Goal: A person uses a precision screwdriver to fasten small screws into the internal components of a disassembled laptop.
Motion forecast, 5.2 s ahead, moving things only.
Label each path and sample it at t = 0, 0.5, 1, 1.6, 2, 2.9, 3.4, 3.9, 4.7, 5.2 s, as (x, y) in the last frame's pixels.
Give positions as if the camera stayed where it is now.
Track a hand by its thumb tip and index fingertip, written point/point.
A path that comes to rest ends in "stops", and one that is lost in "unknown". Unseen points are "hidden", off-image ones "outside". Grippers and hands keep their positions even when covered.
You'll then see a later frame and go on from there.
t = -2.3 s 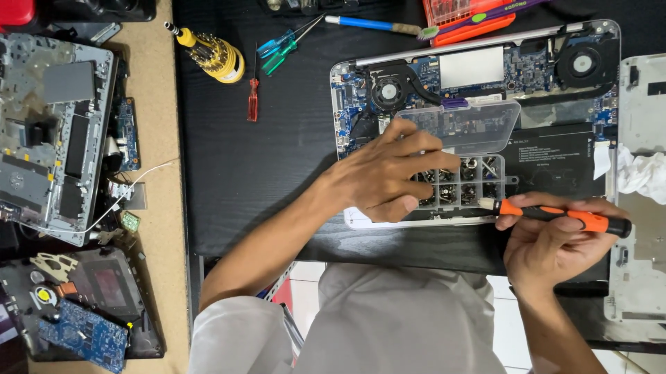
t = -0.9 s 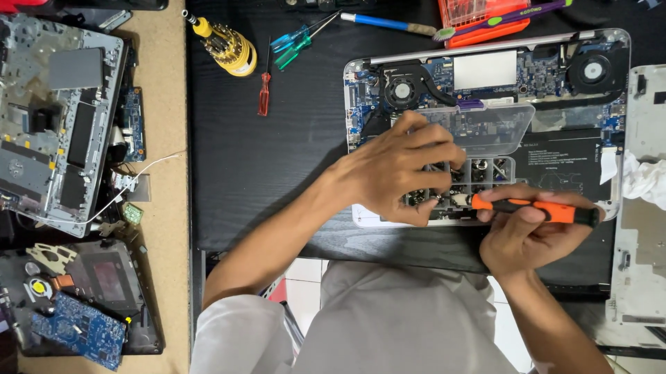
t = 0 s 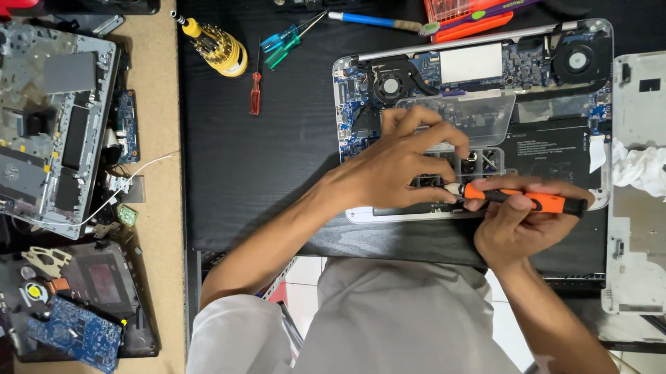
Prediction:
orange and black precision screwdriver: (517, 197) (521, 194) (523, 191) (527, 193) (526, 192) (532, 190) (535, 190) (532, 193) (557, 190) (461, 270)
left hand: (456, 202)/(443, 192) (458, 199)/(447, 189) (458, 199)/(435, 189) (453, 201)/(444, 188) (463, 196)/(452, 187) (455, 200)/(448, 184) (450, 195)/(443, 183) (448, 198)/(446, 178) (420, 182)/(421, 176) (410, 183)/(411, 182)
right hand: (524, 195)/(539, 187) (530, 186)/(542, 183) (537, 185)/(543, 181) (547, 188)/(548, 181) (546, 187)/(548, 182) (559, 186)/(537, 178) (559, 185)/(540, 178) (555, 186)/(557, 185) (577, 191)/(580, 184) (443, 283)/(455, 268)

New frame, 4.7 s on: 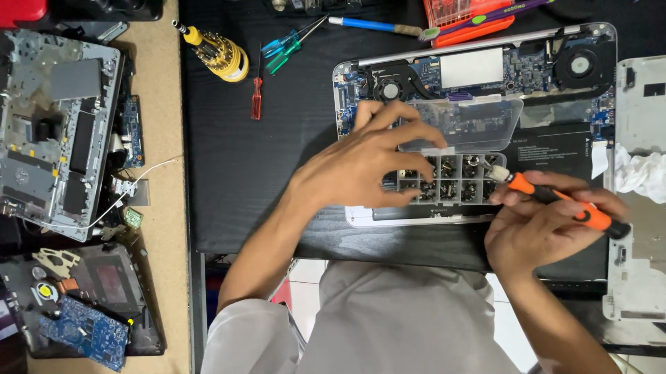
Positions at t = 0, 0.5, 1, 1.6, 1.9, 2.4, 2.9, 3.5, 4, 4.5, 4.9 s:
orange and black precision screwdriver: (558, 201) (460, 278) (458, 269) (459, 273) (462, 272) (464, 270) (464, 270) (450, 272) (523, 194) (449, 144) (438, 155)
left hand: (420, 189)/(421, 184) (410, 191)/(412, 190) (420, 203)/(428, 189) (416, 208)/(419, 196) (406, 209)/(406, 198) (420, 205)/(415, 188) (411, 205)/(413, 188) (411, 206)/(405, 192) (408, 211)/(398, 196) (406, 214)/(388, 203) (406, 215)/(382, 205)
right hand: (578, 202)/(581, 194) (443, 290)/(454, 276) (439, 280)/(450, 263) (439, 283)/(451, 266) (442, 281)/(456, 264) (445, 279)/(460, 263) (444, 277)/(462, 265) (428, 279)/(444, 267) (512, 195)/(511, 178) (439, 157)/(427, 144) (431, 171)/(416, 155)

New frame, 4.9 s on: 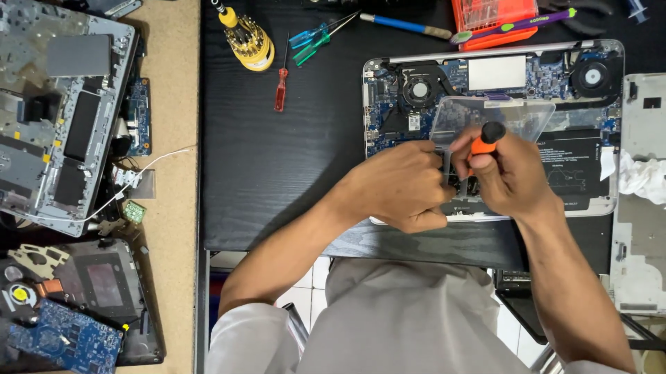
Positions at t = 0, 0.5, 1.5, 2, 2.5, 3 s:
orange and black precision screwdriver: (482, 149) (478, 164) (542, 134) (553, 136) (563, 137) (573, 148)
left hand: (440, 209)/(414, 200) (440, 205)/(411, 197) (461, 199)/(439, 183) (472, 191)/(471, 174) (469, 187)/(461, 182) (476, 182)/(476, 177)
right hand: (479, 163)/(453, 150) (469, 179)/(455, 162) (566, 139)/(527, 126) (582, 135)/(539, 126) (590, 139)/(545, 128) (602, 156)/(554, 137)

